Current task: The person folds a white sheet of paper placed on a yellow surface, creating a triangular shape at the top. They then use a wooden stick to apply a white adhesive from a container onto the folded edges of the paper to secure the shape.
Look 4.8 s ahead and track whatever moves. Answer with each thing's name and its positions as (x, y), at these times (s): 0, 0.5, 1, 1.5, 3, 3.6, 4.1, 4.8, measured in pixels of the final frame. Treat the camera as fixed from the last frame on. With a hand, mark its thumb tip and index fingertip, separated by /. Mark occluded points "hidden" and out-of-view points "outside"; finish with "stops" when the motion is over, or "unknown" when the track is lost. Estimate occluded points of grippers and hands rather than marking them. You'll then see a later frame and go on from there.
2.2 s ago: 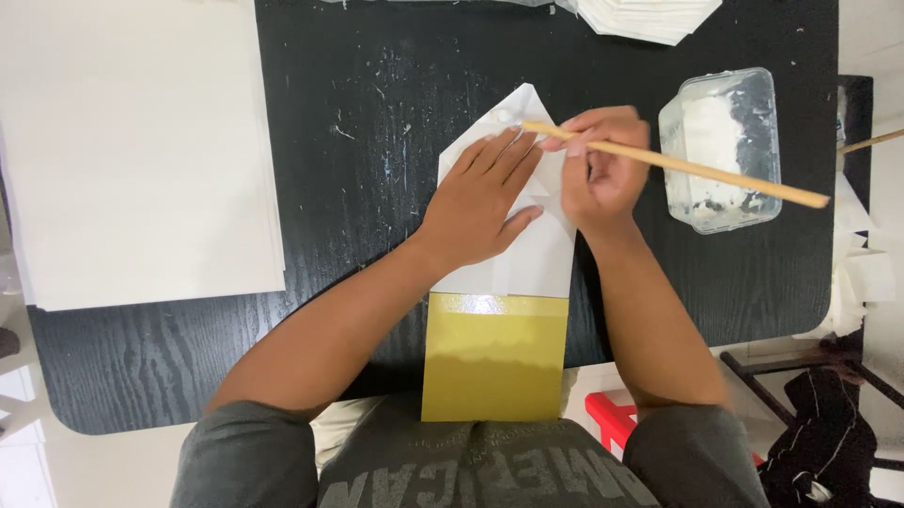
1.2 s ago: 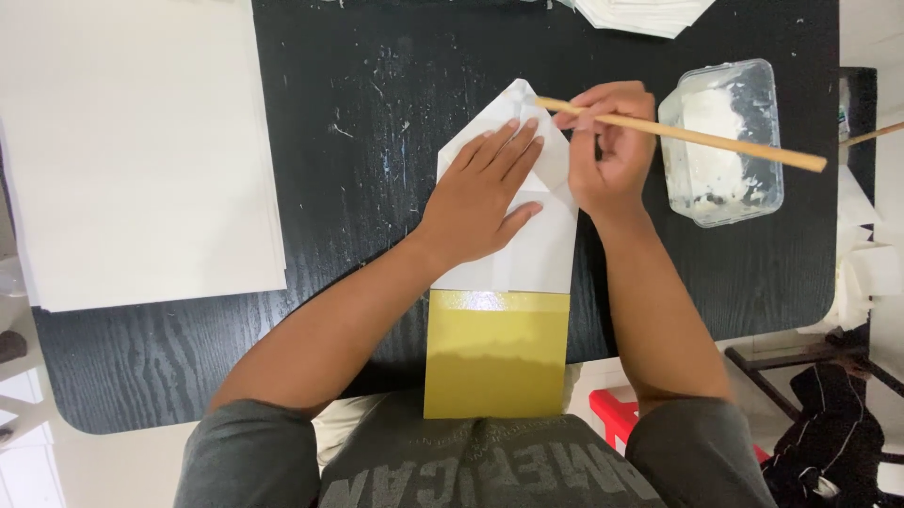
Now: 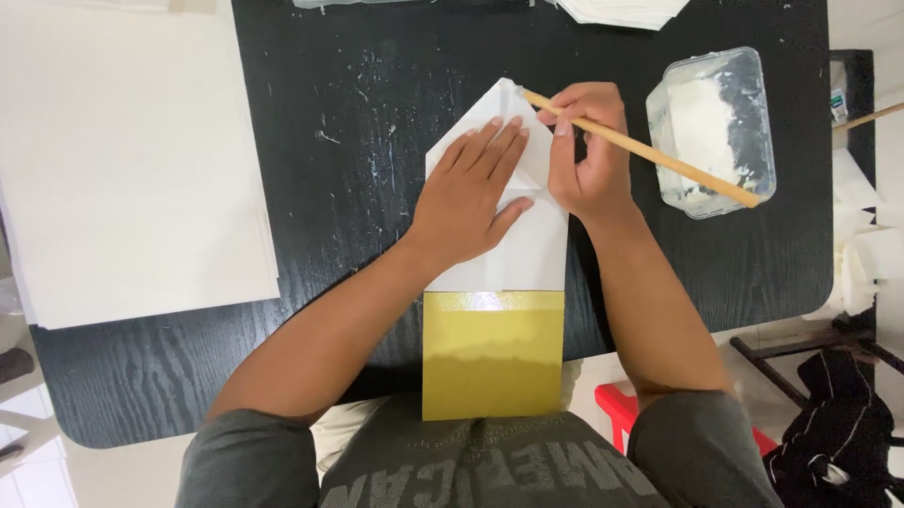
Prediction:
wooden glue stick: (636, 147) (658, 168) (665, 158) (676, 147) (695, 119) (691, 139) (713, 137) (655, 146)
right hand: (564, 120)/(562, 118) (578, 124)/(581, 121) (585, 122)/(590, 118) (590, 122)/(596, 114) (595, 104)/(608, 107) (590, 112)/(614, 97) (602, 119)/(621, 105) (568, 114)/(577, 101)

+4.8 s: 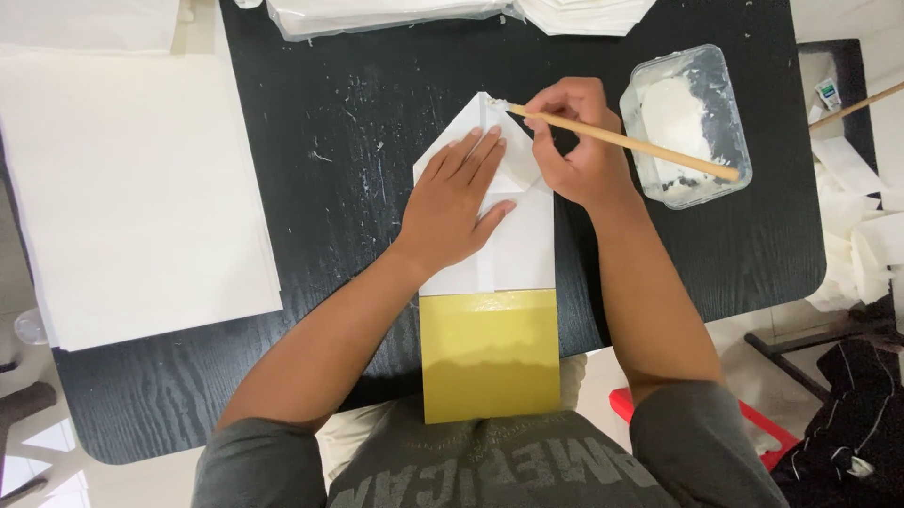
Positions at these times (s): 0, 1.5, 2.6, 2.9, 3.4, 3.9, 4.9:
wooden glue stick: (617, 138) (804, 66) (723, 122) (718, 121) (709, 132) stops
folded white paper bag on yellow board: (487, 265) (487, 265) (487, 265) (487, 265) (487, 265) (487, 265) (463, 237)
left hand: (513, 201)/(504, 143) (513, 202)/(507, 142) (518, 200)/(515, 140) (499, 178)/(486, 129) (477, 171)/(438, 117) (477, 176)/(437, 118) (441, 143)/(380, 63)
right hand: (537, 116)/(544, 104) (784, 98)/(860, 33) (705, 117)/(719, 98) (701, 114)/(718, 95) (626, 116)/(641, 93) (524, 162)/(554, 150) (450, 146)/(484, 105)

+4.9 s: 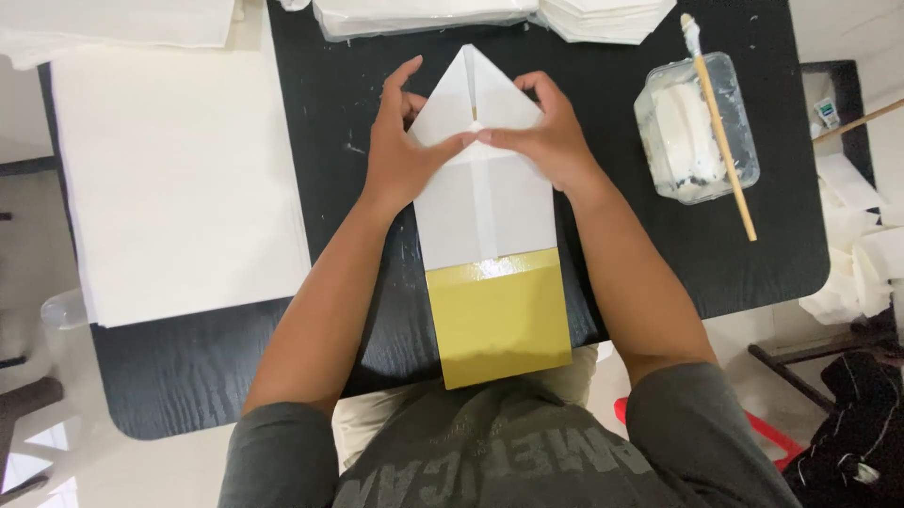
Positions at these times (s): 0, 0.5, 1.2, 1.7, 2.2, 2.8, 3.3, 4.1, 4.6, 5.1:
folded white paper bag on yellow board: (486, 226) (490, 248) (495, 253) (497, 250) (495, 250) (496, 253) (495, 254) (492, 248) stops
left hand: (470, 134)/(417, 60) (457, 121)/(433, 60) (456, 133)/(457, 74) (455, 123)/(463, 84) (463, 140)/(457, 76) (469, 155)/(464, 83) (472, 155)/(468, 82) (469, 145)/(460, 77) (433, 105)/(455, 79) (464, 132)/(455, 74)
right hand: (479, 137)/(510, 102) (466, 162)/(486, 111) (462, 163)/(482, 113) (471, 154)/(492, 106) (489, 147)/(493, 102) (490, 117)/(492, 109) (477, 130)/(485, 114) (500, 109)/(492, 103) (477, 130)/(492, 97) (488, 117)/(483, 101)

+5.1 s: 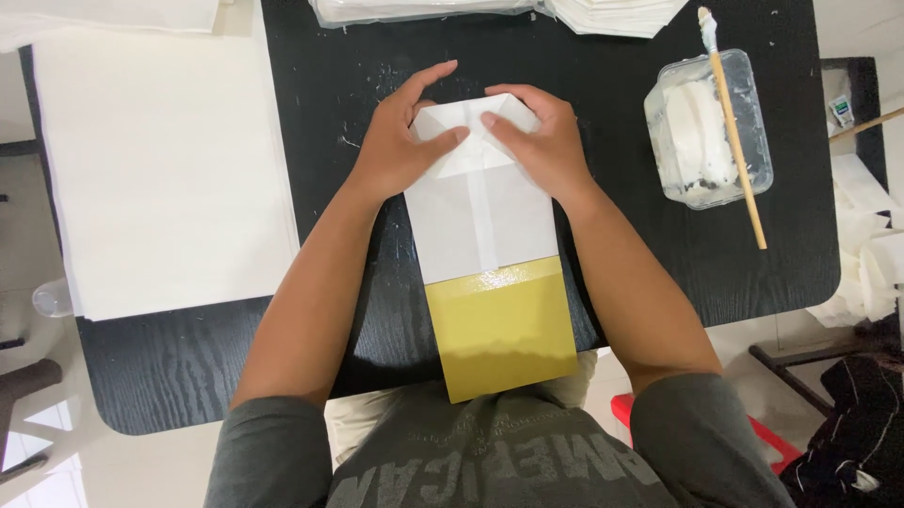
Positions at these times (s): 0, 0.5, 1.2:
left hand: (464, 129)/(456, 67) (468, 142)/(459, 64) (447, 112)/(456, 64)
right hand: (490, 113)/(485, 96) (501, 113)/(487, 87) (475, 132)/(488, 89)

